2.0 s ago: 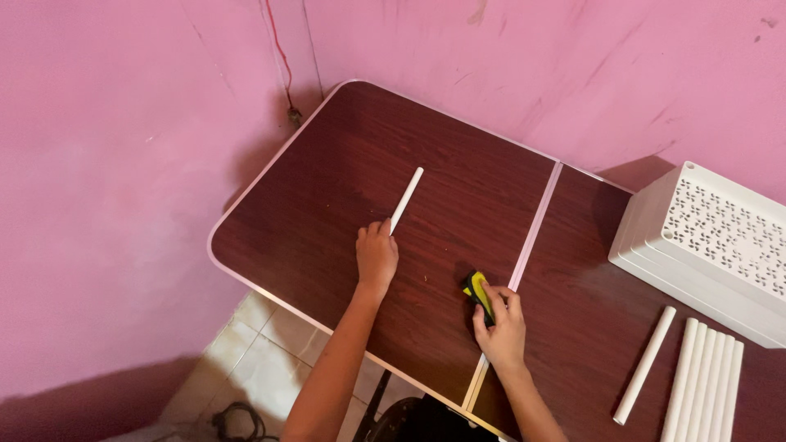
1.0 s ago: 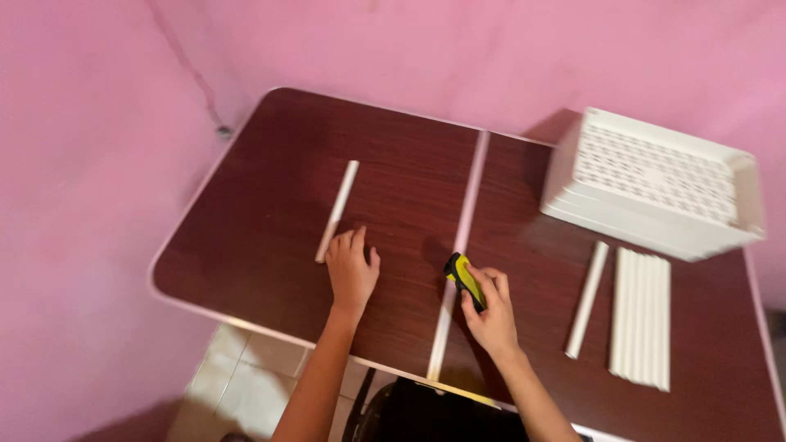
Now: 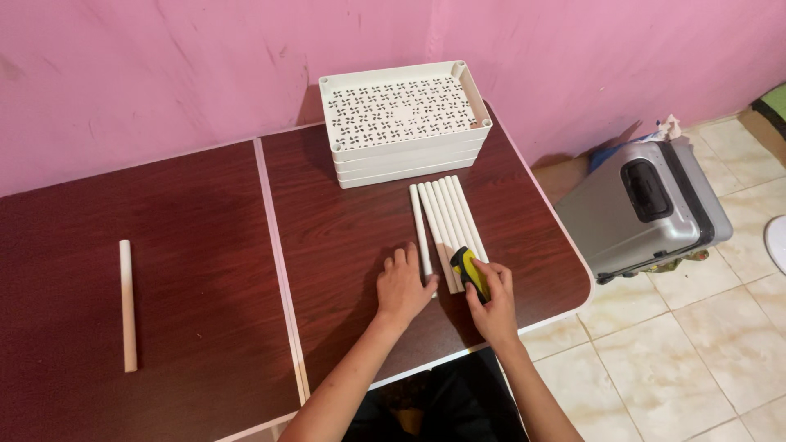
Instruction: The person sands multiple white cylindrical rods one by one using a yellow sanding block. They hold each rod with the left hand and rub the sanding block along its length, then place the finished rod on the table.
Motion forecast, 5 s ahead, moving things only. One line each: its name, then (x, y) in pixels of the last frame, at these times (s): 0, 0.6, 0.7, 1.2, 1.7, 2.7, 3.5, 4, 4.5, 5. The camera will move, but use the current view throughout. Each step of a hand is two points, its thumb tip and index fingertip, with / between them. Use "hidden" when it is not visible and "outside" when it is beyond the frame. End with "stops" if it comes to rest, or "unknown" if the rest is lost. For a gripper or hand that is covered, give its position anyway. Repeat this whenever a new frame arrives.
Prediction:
white cylindrical rod: (421, 238) (375, 262) (361, 272) (302, 306) (296, 306) (336, 321) (346, 315) (350, 318) (347, 316) (354, 306)
yellow and black sanding block: (470, 273) (438, 296) (415, 308) (281, 324) (264, 367) (345, 271) (341, 297) (360, 277) (351, 294) (342, 331)
left hand: (431, 279)/(409, 244) (364, 307)/(358, 277) (348, 324)/(346, 293) (278, 387)/(274, 367) (259, 391)/(258, 382) (308, 383)/(310, 373) (323, 375)/(325, 363) (321, 383)/(323, 369) (318, 383)/(320, 369) (316, 376)/(323, 365)
right hand: (470, 285)/(475, 260) (440, 310)/(437, 284) (417, 325)/(411, 298) (299, 339)/(265, 337) (283, 378)/(253, 386) (352, 287)/(332, 270) (350, 319)/(329, 302) (363, 296)/(349, 279) (366, 307)/(342, 299) (356, 342)/(331, 340)

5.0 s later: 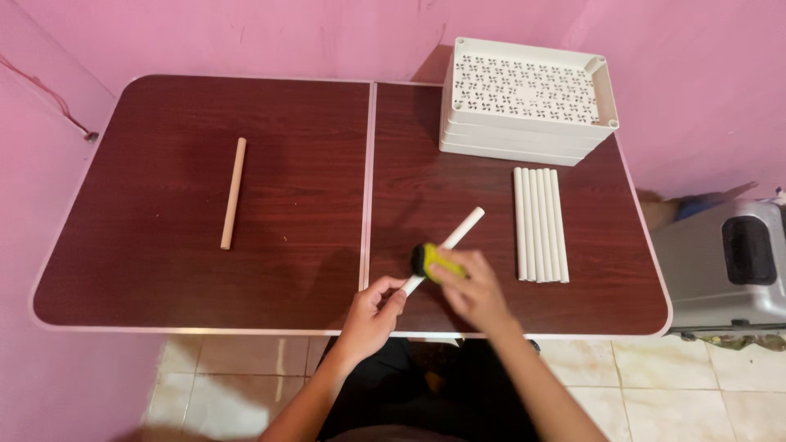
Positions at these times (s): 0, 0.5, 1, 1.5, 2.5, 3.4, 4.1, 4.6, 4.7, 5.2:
white cylindrical rod: (440, 253) (443, 250) (446, 258) (453, 264) (451, 258) (448, 259) (458, 259) (465, 268) (464, 268) (455, 278)
yellow and black sanding block: (438, 264) (437, 269) (465, 245) (499, 228) (445, 278) (493, 220) (502, 225) (503, 236) (503, 235) (497, 248)
left hand: (404, 293)/(411, 287) (411, 292)/(419, 286) (416, 298)/(425, 290) (418, 307)/(427, 301) (413, 303)/(421, 303) (418, 291)/(426, 291) (429, 290)/(437, 292) (437, 306)/(438, 287) (440, 307)/(440, 285) (425, 314)/(423, 296)
right hand: (445, 278)/(430, 267) (437, 287)/(431, 271) (457, 260)/(455, 243) (497, 243)/(499, 223) (448, 294)/(439, 281) (491, 239)/(493, 218) (496, 240)/(497, 220) (500, 252)/(498, 228) (496, 255)/(493, 230) (493, 261)/(488, 239)

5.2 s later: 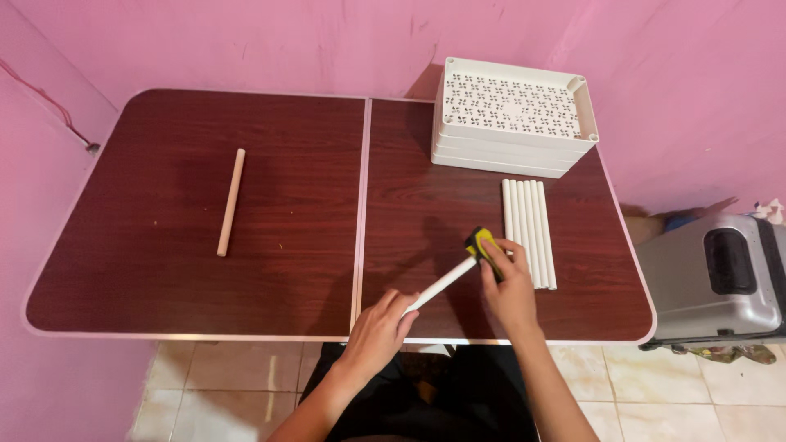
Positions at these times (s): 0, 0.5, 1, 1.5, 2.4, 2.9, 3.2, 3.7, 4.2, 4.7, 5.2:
white cylindrical rod: (446, 280) (448, 271) (454, 273) (451, 280) (448, 268) (454, 269) (449, 272) (442, 271) (449, 273) (453, 274) (455, 265)
yellow and black sanding block: (486, 250) (470, 252) (458, 273) (442, 291) (484, 249) (503, 245) (470, 262) (451, 267) (453, 273) (448, 277) (455, 272)
left hand: (417, 315)/(415, 297) (421, 307)/(423, 284) (425, 305)/(429, 282) (421, 310)/(426, 290) (419, 299)/(424, 276) (422, 300)/(427, 277) (420, 299)/(425, 278) (415, 297)/(421, 277) (418, 301)/(423, 280) (423, 301)/(429, 282) (430, 295)/(433, 276)
right hand: (482, 264)/(478, 242) (471, 273)/(462, 249) (457, 291)/(448, 267) (440, 313)/(435, 286) (478, 268)/(475, 242) (494, 262)/(494, 236) (467, 280)/(463, 255) (447, 285)/(441, 261) (452, 291)/(447, 266) (447, 296)/(442, 272) (453, 291)/(449, 268)

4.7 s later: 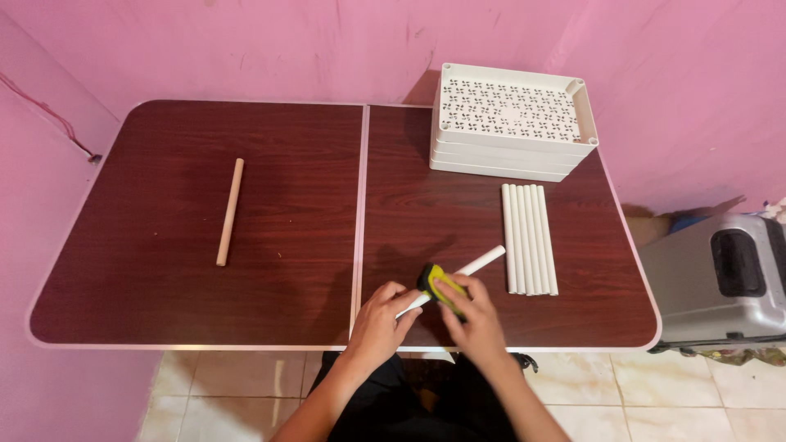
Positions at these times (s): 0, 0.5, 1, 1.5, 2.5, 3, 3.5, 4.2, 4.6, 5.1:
white cylindrical rod: (448, 282) (450, 273) (459, 291) (458, 288) (459, 278) (445, 271) (436, 281) (424, 275) (447, 288) (445, 287)
yellow and black sanding block: (443, 286) (450, 281) (491, 268) (505, 245) (472, 269) (442, 281) (432, 279) (426, 276) (495, 252) (485, 256)
left hand: (419, 310)/(424, 291) (425, 305)/(428, 285) (427, 316)/(445, 326) (424, 310)/(441, 337) (434, 308)/(448, 320) (424, 312)/(426, 287) (407, 313)/(411, 291) (399, 308)/(401, 286) (413, 325)/(426, 319) (416, 323)/(432, 315)
right hand: (443, 305)/(436, 281) (448, 300)/(444, 277) (485, 285)/(487, 268) (501, 263)/(505, 241) (469, 284)/(467, 268) (442, 299)/(436, 275) (427, 294)/(424, 268) (423, 292)/(420, 267) (493, 264)/(500, 241) (484, 265)/(490, 242)

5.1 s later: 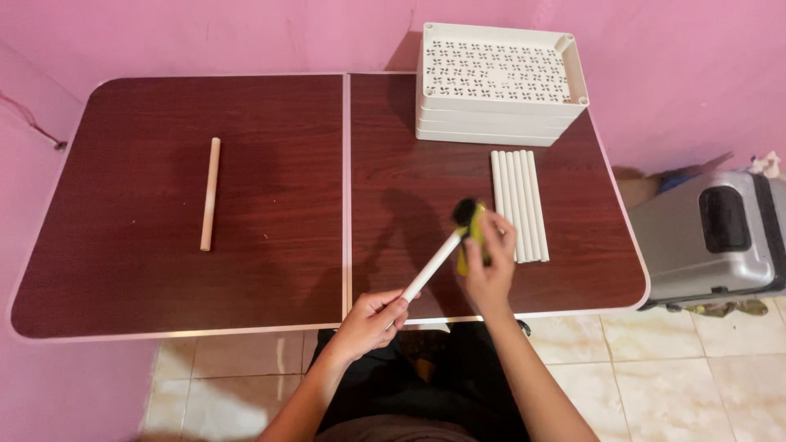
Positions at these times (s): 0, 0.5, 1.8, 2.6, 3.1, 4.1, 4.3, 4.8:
white cylindrical rod: (432, 265) (433, 251) (450, 276) (478, 250) (469, 270) (445, 265) stops
yellow and black sanding block: (472, 232) (454, 252) (504, 237) (477, 278) (481, 266) (473, 247) (440, 272) (437, 274)
left hand: (404, 303)/(420, 294) (412, 291)/(415, 271) (415, 298)/(427, 326) (447, 300)/(457, 284) (386, 268)/(406, 231) (415, 300)/(417, 301) (412, 298)/(416, 294) (409, 292)/(418, 292)
right hand: (471, 242)/(476, 218) (456, 251)/(462, 223) (502, 257)/(505, 236) (476, 269)/(476, 248) (479, 283)/(486, 247) (464, 265)/(464, 242) (438, 291)/(432, 270) (434, 297)/(431, 273)

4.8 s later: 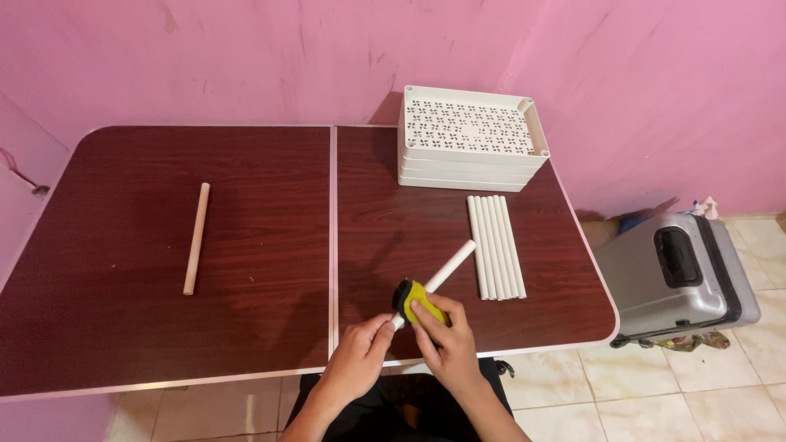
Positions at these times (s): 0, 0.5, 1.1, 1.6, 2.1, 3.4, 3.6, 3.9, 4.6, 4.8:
white cylindrical rod: (425, 291) (422, 298) (420, 299) (417, 287) (403, 281) (414, 286) (421, 277) (399, 288) (386, 294) (392, 291)
yellow and black sanding block: (419, 304) (457, 263) (457, 263) (442, 263) (398, 300) (414, 285) (457, 247) (402, 287) (426, 267) (401, 288)
left hand: (393, 322)/(401, 323) (390, 330)/(399, 332) (389, 331)/(400, 334) (386, 328)/(398, 329) (376, 324)/(386, 319) (390, 319)/(391, 298) (383, 322)/(382, 300) (374, 320)/(376, 299) (371, 313)/(371, 296) (375, 309)/(375, 293)
right hand: (417, 327)/(414, 303) (454, 283)/(454, 259) (454, 280)/(455, 258) (444, 275)/(442, 256) (399, 318)/(394, 299) (416, 303)/(405, 279) (452, 263)/(447, 240) (400, 305)/(395, 281) (422, 279)/(418, 258) (399, 303)/(394, 280)

